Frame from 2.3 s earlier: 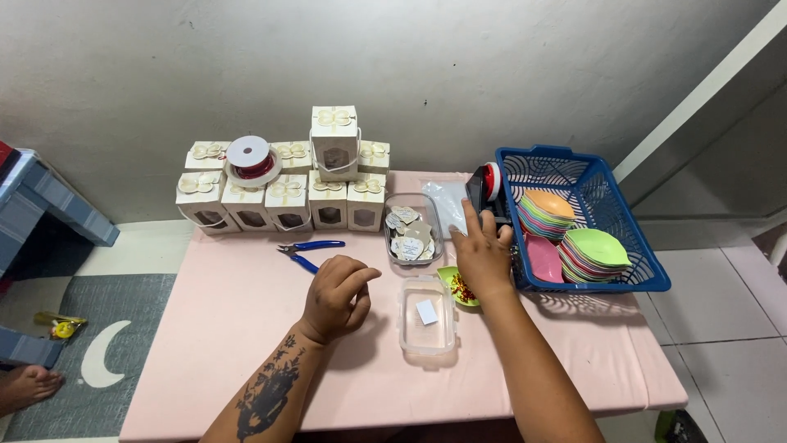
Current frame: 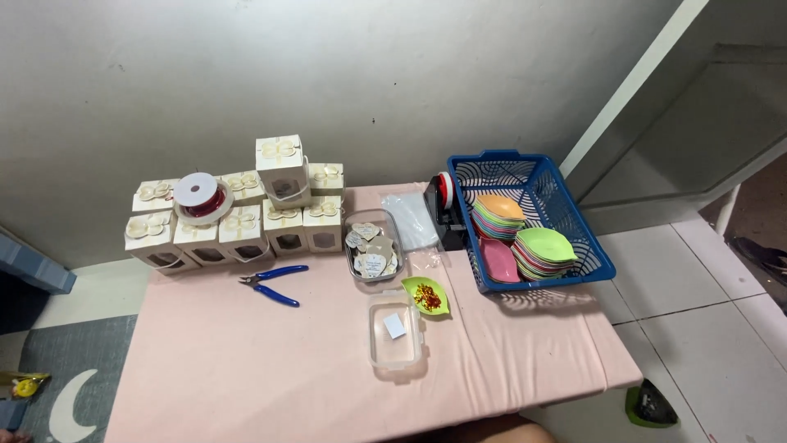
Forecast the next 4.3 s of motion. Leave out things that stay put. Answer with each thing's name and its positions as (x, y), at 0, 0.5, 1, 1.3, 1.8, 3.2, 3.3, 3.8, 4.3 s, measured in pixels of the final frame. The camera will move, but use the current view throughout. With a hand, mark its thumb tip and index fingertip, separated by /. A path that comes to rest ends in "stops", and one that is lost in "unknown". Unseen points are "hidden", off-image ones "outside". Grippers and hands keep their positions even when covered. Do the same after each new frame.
clear plastic bag: hidden hidden hidden hidden (405, 203) (382, 236) (380, 243) (366, 259) (374, 258)

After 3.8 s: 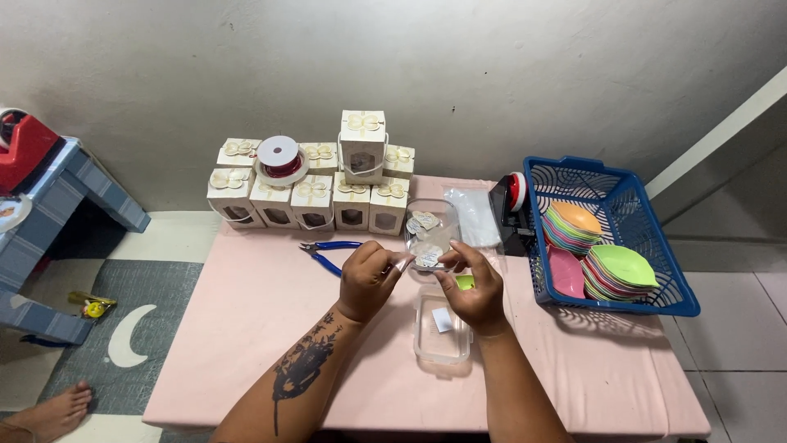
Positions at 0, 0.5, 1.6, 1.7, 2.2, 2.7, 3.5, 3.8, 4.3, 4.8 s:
clear plastic bag: (424, 256) (432, 257) (425, 249) (425, 249) (425, 253) (427, 265) (400, 237) (399, 237) (401, 242) (399, 252)
left hand: (408, 256)/(399, 264) (419, 264)/(423, 262) (413, 257)/(412, 260) (413, 257)/(413, 260) (400, 257)/(403, 266) (394, 246)/(407, 278) (383, 238)/(391, 241) (377, 232)/(386, 238) (384, 236)/(390, 243) (383, 244)/(403, 219)
right hand: (435, 272)/(454, 243) (445, 261)/(444, 257) (432, 268)/(430, 250) (430, 269)/(429, 250) (455, 264)/(447, 256) (454, 267)/(455, 266) (451, 284)/(426, 252) (435, 277)/(424, 265) (422, 280)/(408, 276) (404, 301)/(392, 280)

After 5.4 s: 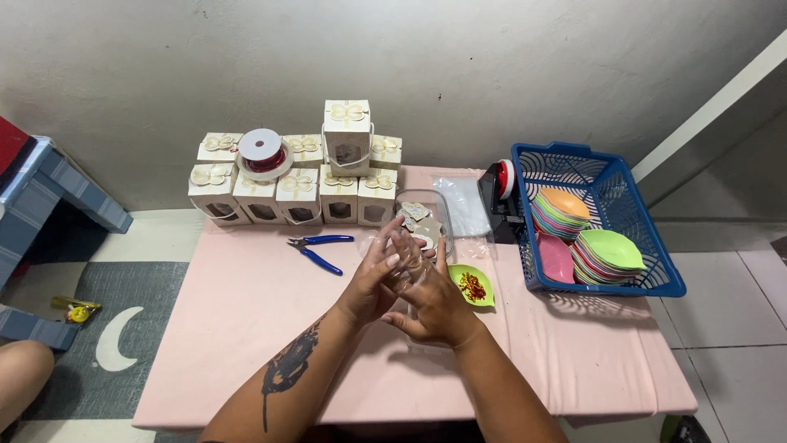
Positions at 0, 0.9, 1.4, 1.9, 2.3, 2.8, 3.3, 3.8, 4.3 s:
clear plastic bag: (396, 255) (396, 261) (400, 264) (400, 264) (371, 244) (375, 244) (402, 255) (414, 249) (403, 259)
pink leaf-shaped dish: (555, 258) (555, 258) (550, 257) (559, 222) (455, 236) (423, 255) (413, 261) (424, 255) (405, 264)
left hand: (395, 259)/(401, 220) (394, 248)/(394, 221) (396, 252)/(397, 223) (400, 253)/(398, 222) (381, 239)/(362, 207) (390, 248)/(353, 205) (423, 271)/(409, 223) (407, 259)/(407, 221) (398, 259)/(401, 237)
right hand: (378, 319)/(374, 272) (547, 229)/(541, 221) (542, 236)/(542, 233) (576, 210)/(569, 207) (481, 243)/(483, 241) (452, 265)/(452, 265) (451, 257)/(441, 260) (457, 251)/(457, 247) (440, 260)/(441, 254)

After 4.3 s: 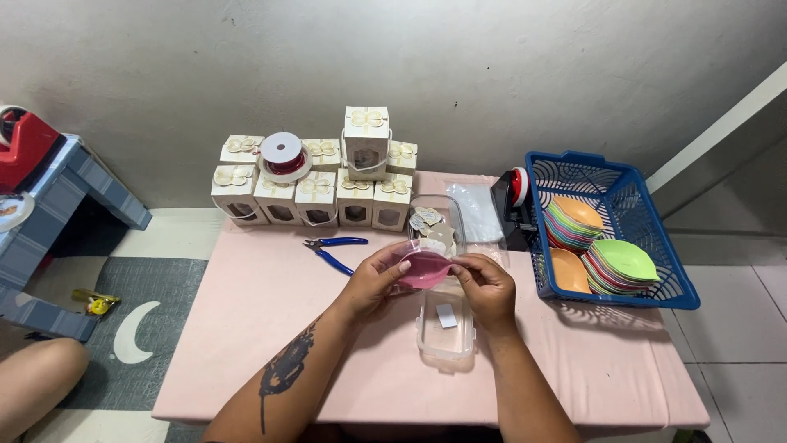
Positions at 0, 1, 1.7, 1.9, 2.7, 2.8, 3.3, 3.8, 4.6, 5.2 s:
clear plastic bag: (418, 263) (407, 250) (411, 250) (411, 251) (412, 252) (411, 253) (409, 252) (401, 248) (410, 257) (413, 254)
pink leaf-shaped dish: (423, 268) (393, 257) (397, 256) (396, 257) (398, 256) (398, 257) (400, 256) (391, 250) (403, 262) (407, 256)
white heart-shaped tag: hidden hidden hidden hidden (457, 231) (458, 229) (435, 245) (413, 247) (398, 267) (403, 260)
left hand: (413, 263)/(415, 242) (375, 239)/(398, 224) (380, 241)/(403, 224) (381, 242)/(403, 224) (379, 243)/(397, 222) (381, 244)/(398, 223) (383, 241)/(401, 225) (380, 238)/(400, 235) (392, 249)/(403, 238) (390, 244)/(398, 237)
right hand: (454, 266)/(456, 260) (446, 247)/(443, 235) (447, 254)/(443, 248) (449, 254)/(446, 247) (466, 231)/(469, 220) (468, 229)/(473, 220) (443, 239)/(448, 232) (434, 246)/(431, 232) (428, 255)/(428, 242) (439, 246)/(430, 232)

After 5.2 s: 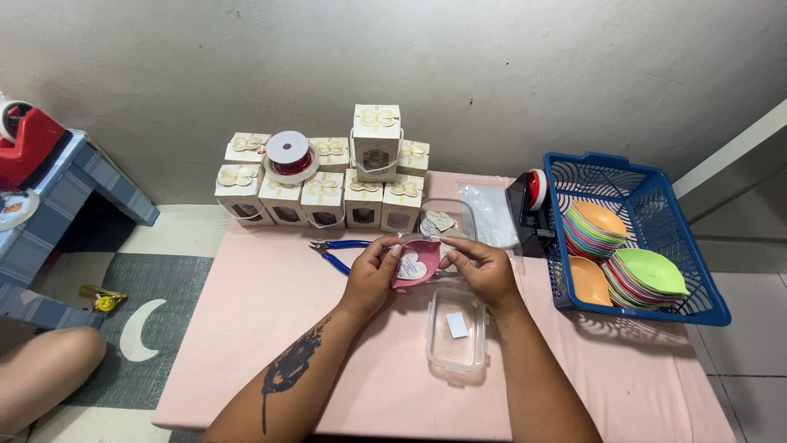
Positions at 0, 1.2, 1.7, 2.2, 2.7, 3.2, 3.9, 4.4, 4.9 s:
clear plastic bag: (422, 260) (420, 260) (420, 261) (425, 269) (422, 279) (428, 290) (441, 344) (436, 350) (411, 268)
pink leaf-shaped dish: (416, 262) (409, 265) (404, 266) (411, 275) (412, 279) (417, 287) (424, 336) (424, 344) (399, 269)
white heart-shaped tag: (411, 266) (402, 277) (397, 282) (405, 290) (403, 294) hidden hidden hidden (391, 284)
clear plastic lid with white label: (456, 330) (456, 330) (456, 330) (456, 330) (455, 331) (466, 329) (484, 201) (442, 213) (442, 213)
left hand: (398, 249)/(406, 242) (421, 280)/(415, 244) (418, 275)/(411, 247) (424, 286)/(420, 256) (424, 292)/(426, 262) (425, 301)/(431, 270) (420, 354)/(424, 339) (417, 364)/(435, 340) (410, 283)/(409, 250)
right hand: (449, 252)/(441, 237) (441, 259)/(431, 252) (434, 278)/(450, 222) (435, 265)/(434, 259) (466, 297)/(460, 280) (483, 295)/(477, 285) (504, 174)/(503, 166) (464, 181)/(457, 166) (462, 267)/(451, 255)

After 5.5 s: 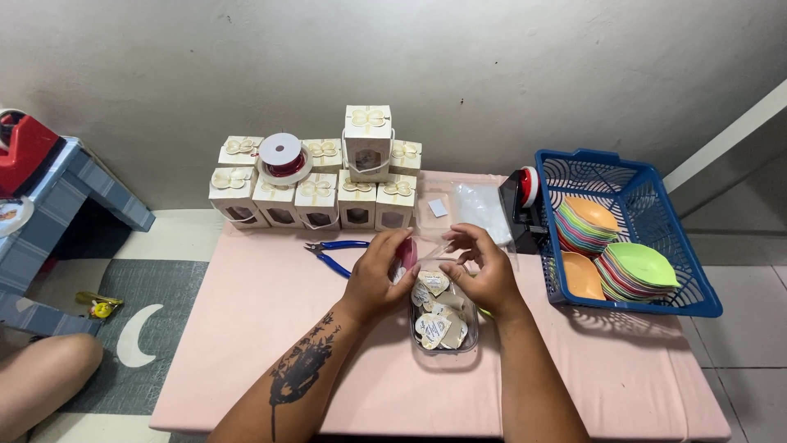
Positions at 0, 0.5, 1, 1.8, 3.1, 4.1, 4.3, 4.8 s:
clear plastic bag: (421, 252) (404, 251) (403, 253) (413, 262) (416, 276) (412, 276) (411, 282) (414, 276)
pink leaf-shaped dish: (405, 256) (393, 253) (392, 253) (395, 263) (401, 278) stops
clear container of heart tags: (444, 310) (447, 306) (438, 296) (442, 283) stops
left hand: (419, 266)/(412, 232) (405, 261)/(397, 228) (406, 263)/(397, 229) (408, 270)/(409, 241) (416, 292)/(421, 272) (410, 279)/(421, 274) (420, 300)/(423, 276) (421, 288)/(419, 263)
right hand: (440, 266)/(453, 226) (450, 266)/(446, 254) (414, 331)/(416, 287) (428, 273)/(432, 249) (429, 291)/(429, 271) (421, 274)/(425, 273) (424, 273)/(428, 269) (433, 267)/(439, 262)

